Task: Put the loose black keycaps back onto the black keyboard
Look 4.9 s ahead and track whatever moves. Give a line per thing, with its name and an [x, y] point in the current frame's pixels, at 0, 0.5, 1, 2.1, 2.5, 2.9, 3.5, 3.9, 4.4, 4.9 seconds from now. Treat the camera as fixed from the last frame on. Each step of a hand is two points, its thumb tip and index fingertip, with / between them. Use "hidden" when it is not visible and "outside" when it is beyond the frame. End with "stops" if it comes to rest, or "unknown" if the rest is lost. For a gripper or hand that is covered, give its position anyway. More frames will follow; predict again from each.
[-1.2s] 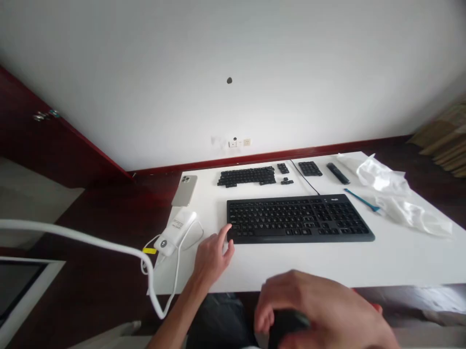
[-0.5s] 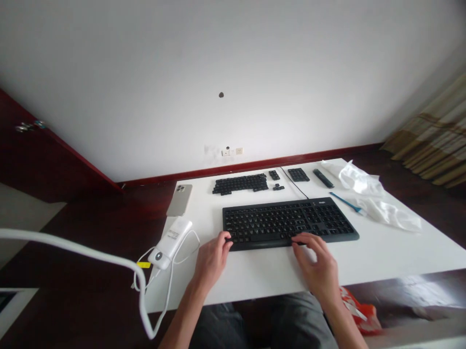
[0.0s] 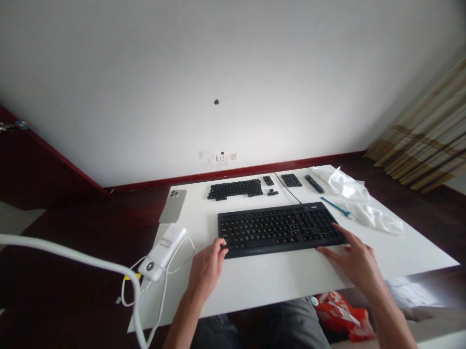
black keyboard: [280, 229] [269, 222] [271, 223] stops
black keycap: [211, 198] [211, 198] [211, 198] [211, 198] [211, 198] [211, 198] [219, 203] [219, 202] [221, 239] [218, 238]
left hand: [224, 249]/[226, 245] [218, 245]/[220, 241] [219, 242]/[218, 242] [201, 192]/[204, 201] [203, 191]/[206, 200] stops
right hand: [319, 241]/[332, 223] [309, 235]/[320, 219] [309, 235]/[320, 219] [228, 199]/[225, 199] [221, 197]/[220, 199] [219, 199]/[218, 201] [221, 205]/[219, 206] [223, 203]/[216, 203] [231, 237]/[224, 243] [229, 238]/[222, 244]

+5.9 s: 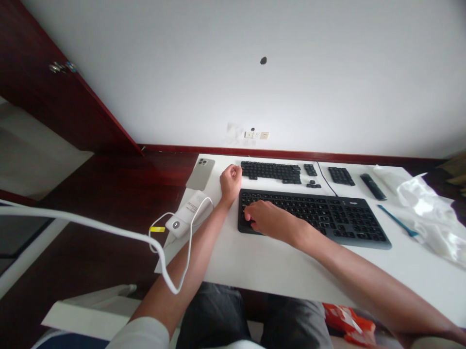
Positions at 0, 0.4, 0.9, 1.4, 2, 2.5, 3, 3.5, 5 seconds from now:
right hand: [255, 222]/[248, 221] [256, 220]/[249, 223] [253, 224]/[251, 219] [253, 224]/[253, 216] [254, 218]/[255, 213] [253, 220]/[253, 213] [257, 224]/[252, 228] [258, 223]/[253, 229] [257, 185]/[253, 180]

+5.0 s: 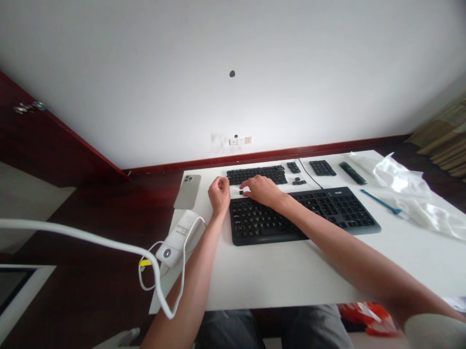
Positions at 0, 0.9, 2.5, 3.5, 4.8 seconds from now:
black keycap: [241, 192] [253, 228] [248, 226] [243, 239] [242, 238]
right hand: [245, 193]/[240, 189] [256, 228]/[250, 226] [254, 234]/[248, 222] [246, 248]/[236, 243] [238, 248]/[236, 240]

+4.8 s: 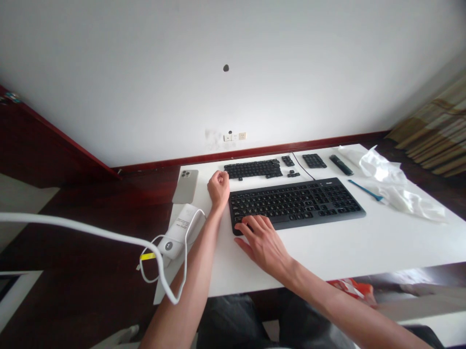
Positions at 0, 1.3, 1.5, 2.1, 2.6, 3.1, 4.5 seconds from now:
right hand: [238, 237]/[237, 230] [239, 236]/[238, 227] [239, 237]/[238, 228] [244, 197]/[239, 195] [244, 179]/[240, 179] [244, 181]/[241, 178] [249, 185]/[245, 180]

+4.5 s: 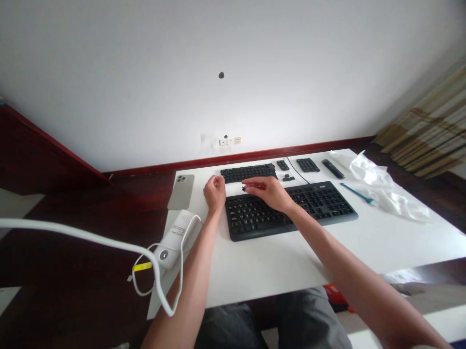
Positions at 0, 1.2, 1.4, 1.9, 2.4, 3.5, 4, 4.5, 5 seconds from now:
black keycap: [244, 188] [253, 228] [254, 230] [253, 232] [247, 233] stops
right hand: [246, 190]/[242, 185] [256, 228]/[250, 228] [256, 228]/[252, 233] [258, 240]/[250, 236] [247, 243]/[239, 228] [316, 224]/[326, 198] [312, 225]/[323, 200] [277, 176]/[273, 177] [268, 179]/[266, 181]

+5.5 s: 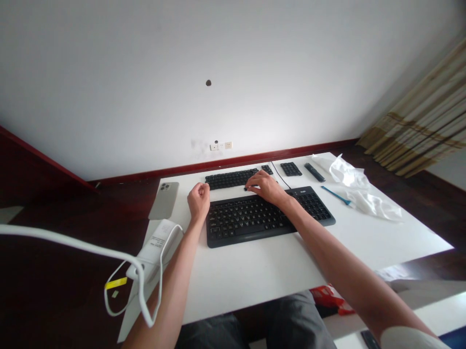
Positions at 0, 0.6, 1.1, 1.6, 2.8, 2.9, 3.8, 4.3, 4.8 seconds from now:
black keycap: [246, 189] [265, 207] [268, 226] [267, 228] stops
right hand: [248, 188]/[246, 190] [267, 208]/[264, 205] [271, 226]/[266, 225] [272, 232]/[263, 230] [275, 242]/[262, 227] [274, 242]/[262, 228] [268, 183]/[255, 179] [262, 185]/[253, 184] [257, 188]/[250, 187]

